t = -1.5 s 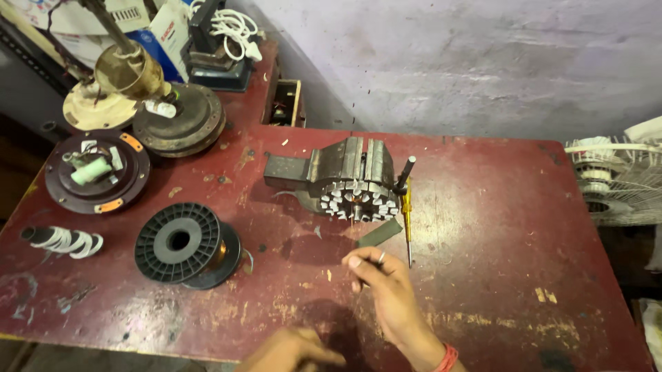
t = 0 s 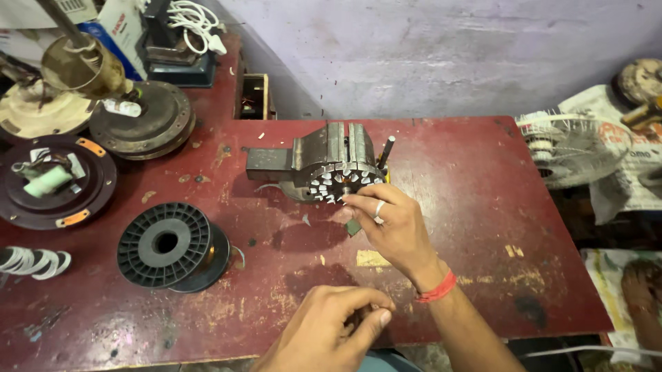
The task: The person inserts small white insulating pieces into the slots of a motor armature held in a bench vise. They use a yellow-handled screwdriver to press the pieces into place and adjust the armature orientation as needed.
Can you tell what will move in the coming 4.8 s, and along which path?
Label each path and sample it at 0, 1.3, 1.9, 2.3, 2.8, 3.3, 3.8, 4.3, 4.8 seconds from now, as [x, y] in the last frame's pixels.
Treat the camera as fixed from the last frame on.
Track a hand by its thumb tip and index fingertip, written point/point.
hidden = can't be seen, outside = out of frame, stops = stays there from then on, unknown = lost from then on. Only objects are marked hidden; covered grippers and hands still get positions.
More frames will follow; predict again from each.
thin copper wire: [362, 248] [352, 172] [347, 187] [342, 189] [347, 202] [365, 217] [348, 231] [343, 228] [348, 216]
left hand: [384, 318]/[386, 308] [350, 183]/[343, 197] [335, 213]/[342, 205] [328, 219]/[336, 212] [337, 244]/[347, 236] [337, 274]/[350, 270] [331, 263]/[333, 248] [334, 201]/[345, 194] [346, 317]/[360, 312]
right hand: [351, 212]/[348, 194] [354, 153]/[354, 149] [352, 163]/[348, 160] [343, 162]/[341, 158] [354, 160]/[338, 154] [382, 171]/[381, 165] [352, 259]/[351, 262] [341, 313]/[339, 307] [352, 219]/[346, 211]

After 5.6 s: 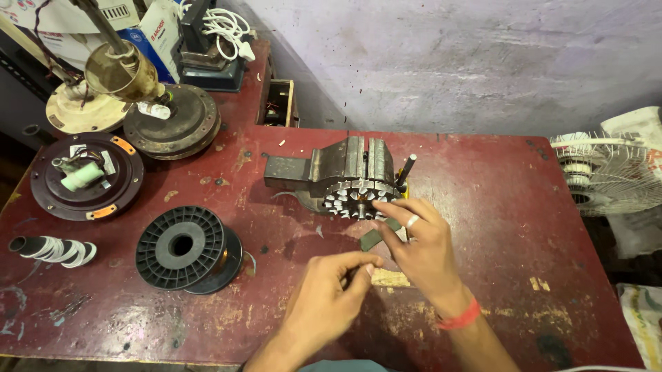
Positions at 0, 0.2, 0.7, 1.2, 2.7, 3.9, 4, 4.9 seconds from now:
yellow-handled screwdriver: [405, 192] [405, 192] [405, 192] [405, 192] [405, 192] [405, 192] [405, 192] [471, 176]
thin copper wire: [374, 243] [374, 247] [358, 205] [366, 189] [355, 218] [350, 261] [349, 256] [344, 257]
left hand: [366, 270]/[375, 263] [383, 286]/[391, 277] [349, 202]/[353, 209] [357, 197]/[349, 211] [338, 262]/[354, 251] [326, 234]/[342, 227] [333, 218]/[349, 215] [336, 293]/[343, 295]
right hand: [376, 225]/[376, 202] [362, 212]/[359, 199] [368, 209]/[370, 199] [375, 180]/[376, 178] [361, 178]/[354, 170] [340, 323]/[333, 318] [338, 341]/[332, 333] [434, 213]/[433, 207]

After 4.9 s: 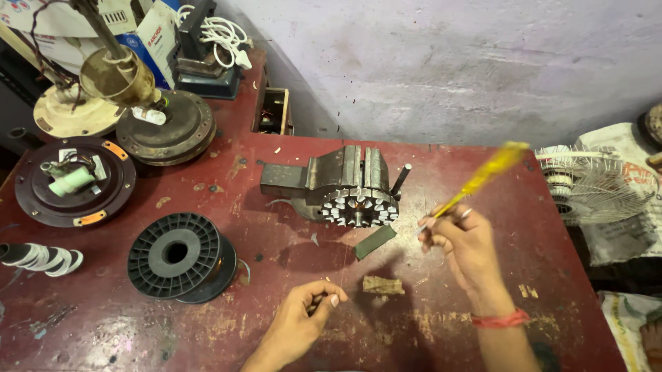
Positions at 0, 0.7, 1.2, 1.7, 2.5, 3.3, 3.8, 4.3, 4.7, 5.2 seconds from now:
yellow-handled screwdriver: [473, 186] [392, 185] [381, 183] [397, 191] [380, 151] [443, 192] [416, 235] [415, 238] [414, 240] [412, 243]
thin copper wire: [346, 263] [350, 258] [352, 264] [350, 264] [354, 261] [356, 263] [365, 265] [370, 250] [362, 207] [364, 196]
left hand: [338, 300]/[345, 302] [339, 303]/[347, 305] [339, 302]/[345, 303] [341, 302]/[347, 304] [346, 301]/[351, 303] [353, 304]/[360, 305] [369, 309]/[376, 306] [377, 295]/[384, 293] [354, 202]/[352, 215] [358, 202]/[352, 217]
right hand: [435, 221]/[434, 215] [367, 204]/[364, 193] [369, 204]/[364, 196] [361, 206]/[361, 199] [358, 191]/[360, 190] [430, 226]/[439, 231] [418, 237]/[427, 224] [362, 217]/[363, 208] [371, 213]/[374, 210] [375, 186]/[377, 180]

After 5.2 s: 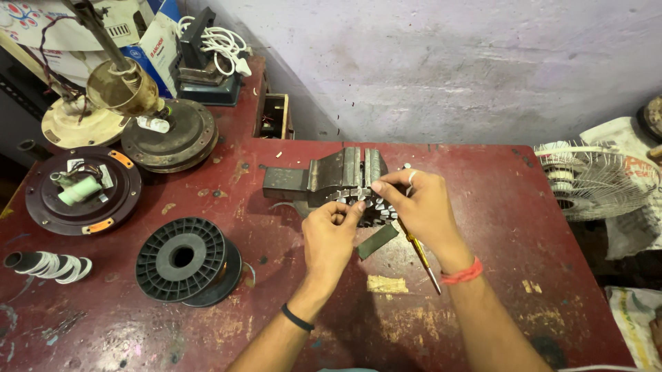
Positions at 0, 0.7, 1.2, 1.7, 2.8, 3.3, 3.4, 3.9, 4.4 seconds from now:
thin copper wire: [367, 196] [360, 194] [362, 209] [364, 219] [364, 221] [393, 215] [399, 223] [348, 226] [351, 232]
left hand: [362, 203]/[356, 218] [360, 204]/[357, 219] [362, 223]/[360, 236] [368, 242]/[365, 255] [357, 277]/[341, 242] [365, 208]/[362, 173] [367, 210]/[366, 179] [358, 210]/[364, 180] [363, 211]/[363, 187]
right hand: [377, 186]/[379, 180] [361, 180]/[361, 178] [364, 184]/[359, 181] [369, 183]/[357, 180] [372, 218]/[367, 203] [413, 219]/[414, 209] [427, 234]/[429, 223] [341, 238]/[342, 234] [345, 240]/[334, 244]

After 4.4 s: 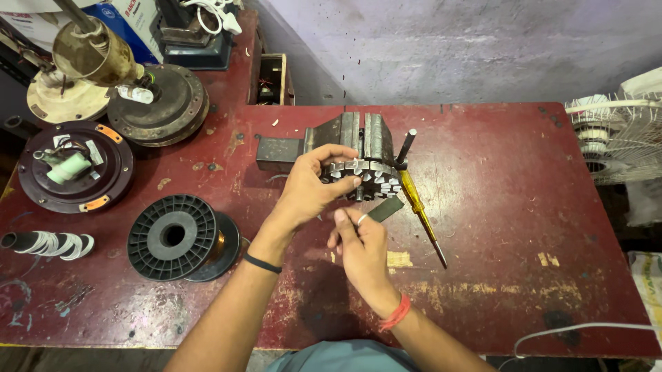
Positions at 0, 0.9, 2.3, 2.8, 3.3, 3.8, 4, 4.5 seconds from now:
yellow-handled screwdriver: [420, 212] [420, 207] [414, 206] [430, 188] [393, 128] [389, 136] [385, 116] [403, 126]
left hand: [358, 182]/[358, 156] [343, 189]/[357, 156] [347, 184]/[355, 159] [354, 182]/[354, 159] [355, 186]/[354, 159] [358, 186]/[354, 160] [359, 187]/[355, 160] [353, 188]/[358, 158]
right hand: [339, 214]/[328, 218] [428, 243]/[425, 242] [364, 188]/[366, 181] [368, 183]/[373, 177] [357, 167]/[364, 168] [358, 168]/[362, 169] [358, 159]/[366, 162] [366, 156]/[370, 168]

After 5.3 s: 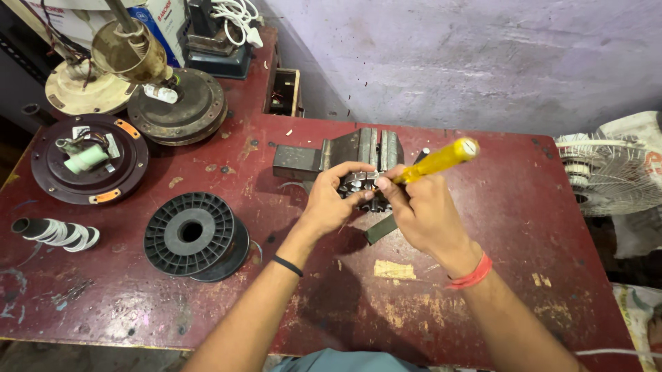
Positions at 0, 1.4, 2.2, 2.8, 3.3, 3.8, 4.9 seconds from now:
yellow-handled screwdriver: [429, 165] [444, 244] [444, 244] [444, 244] [444, 244] [444, 244] hidden
thin copper wire: hidden [371, 222] [365, 218] [365, 214] [372, 196] [375, 188] [367, 195]
left hand: [374, 197]/[374, 172] [362, 241]/[363, 237] [354, 243]/[352, 239] [353, 242]/[350, 237] [370, 210]/[368, 195] [368, 196]/[369, 184] [363, 204]/[365, 198]
right hand: [383, 177]/[385, 184] [395, 214]/[399, 198] [387, 193]/[386, 187] [386, 193]/[387, 188] [387, 195]/[383, 188] [384, 198]/[383, 186] [376, 203]/[377, 189]

